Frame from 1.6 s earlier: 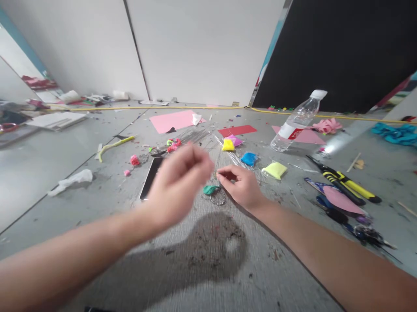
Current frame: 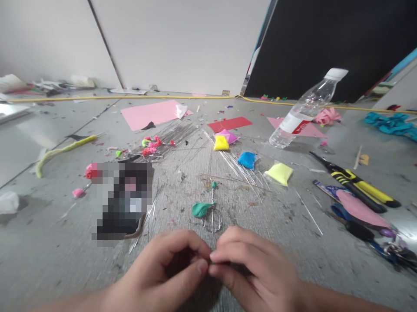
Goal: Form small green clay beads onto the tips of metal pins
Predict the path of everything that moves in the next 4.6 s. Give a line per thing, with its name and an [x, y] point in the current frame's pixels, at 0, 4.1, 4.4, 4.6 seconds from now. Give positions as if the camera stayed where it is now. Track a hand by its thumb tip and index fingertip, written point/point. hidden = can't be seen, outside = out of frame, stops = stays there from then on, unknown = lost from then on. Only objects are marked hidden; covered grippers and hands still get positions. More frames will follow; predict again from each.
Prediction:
left hand: [210, 257]/[210, 273] [182, 220]/[190, 229] [186, 222]/[192, 232] [190, 224]/[194, 230]

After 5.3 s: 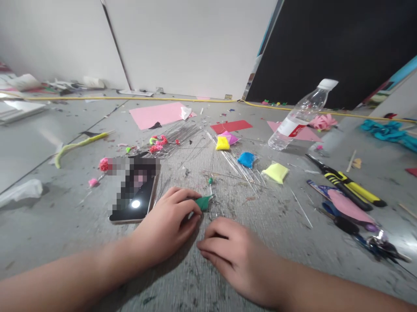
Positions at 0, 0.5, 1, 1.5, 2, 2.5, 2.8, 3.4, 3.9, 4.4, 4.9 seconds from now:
green clay lump: [203, 203] [193, 204] [197, 206] [193, 202] stops
left hand: [198, 214]/[199, 221] [190, 212]/[187, 223] [192, 215]/[190, 225] [190, 209]/[185, 220] [191, 210]/[186, 220] [190, 210]/[185, 221] [191, 209]/[186, 220] [191, 209]/[185, 219] [192, 210]/[185, 220] [193, 209]/[185, 220] [189, 208]/[183, 219]
right hand: [203, 250]/[195, 254] [214, 233]/[201, 236] [210, 252]/[204, 260] [215, 256]/[204, 263] [209, 290]/[194, 287] [208, 301]/[188, 288] outside [209, 249]/[208, 249] [209, 253]/[203, 250] [204, 290]/[197, 274] [207, 269]/[199, 253]

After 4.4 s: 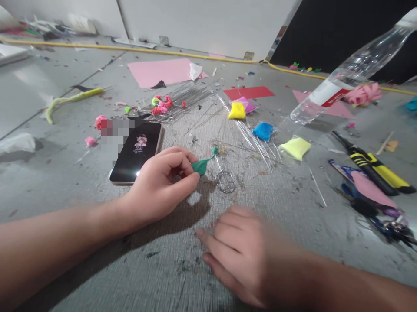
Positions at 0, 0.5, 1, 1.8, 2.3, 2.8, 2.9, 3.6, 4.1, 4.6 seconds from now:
green clay lump: [199, 167] [197, 165] [193, 160] [204, 172] [214, 195] [198, 182] [200, 178] [206, 176] [214, 198] [211, 201]
left hand: [197, 174]/[188, 184] [193, 173]/[186, 183] [194, 170]/[200, 151] [195, 174]/[212, 168] [206, 191]/[222, 193] [203, 185]/[209, 184] [205, 182]/[208, 174] [204, 186]/[214, 169] [215, 205]/[221, 196] [215, 208]/[222, 201]
right hand: [205, 251]/[197, 236] [209, 232]/[201, 218] [210, 229]/[202, 213] [222, 211]/[213, 192] [233, 200]/[225, 198] [243, 197]/[240, 213] [238, 197]/[237, 213] [224, 202]/[228, 207] [221, 207]/[222, 211] [218, 205]/[225, 214]

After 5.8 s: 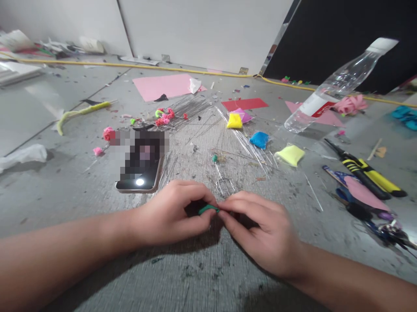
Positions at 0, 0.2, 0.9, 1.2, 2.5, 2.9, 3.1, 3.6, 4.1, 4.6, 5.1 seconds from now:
green clay lump: [207, 209] [209, 210] [209, 217] [203, 212] [201, 188] [194, 180] [191, 175] [190, 183] [188, 192] hidden hidden
left hand: [211, 211]/[214, 215] [215, 214]/[218, 215] [215, 222]/[219, 224] [210, 213]/[213, 217] [211, 190]/[210, 192] [205, 180]/[206, 182] [202, 176]/[203, 168] [198, 192]/[210, 201] [201, 189]/[206, 192] [206, 195]/[207, 203] [204, 191]/[207, 195]
right hand: [223, 213]/[217, 211] [224, 211]/[218, 208] [224, 221]/[218, 219] [232, 212]/[233, 222] [222, 205]/[219, 210] [226, 200]/[220, 203] [222, 205]/[228, 216] [226, 201]/[219, 201] [226, 202]/[220, 201] [225, 203]/[218, 207] [225, 205]/[217, 205]

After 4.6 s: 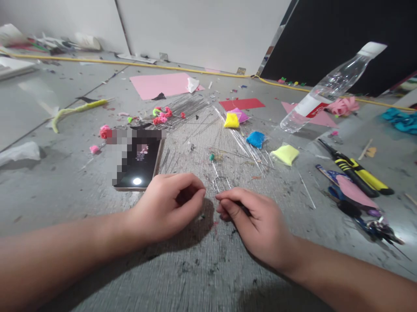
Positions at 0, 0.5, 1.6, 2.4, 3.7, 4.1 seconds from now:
left hand: [202, 193]/[203, 201] [201, 189]/[203, 193] [216, 221]/[212, 234] [213, 225]/[209, 235] [207, 241]/[194, 246] [209, 225]/[201, 235]
right hand: [221, 201]/[214, 205] [221, 203]/[213, 203] [236, 234]/[217, 233] [225, 230]/[206, 231] [213, 246]/[218, 236] [228, 214]/[220, 217]

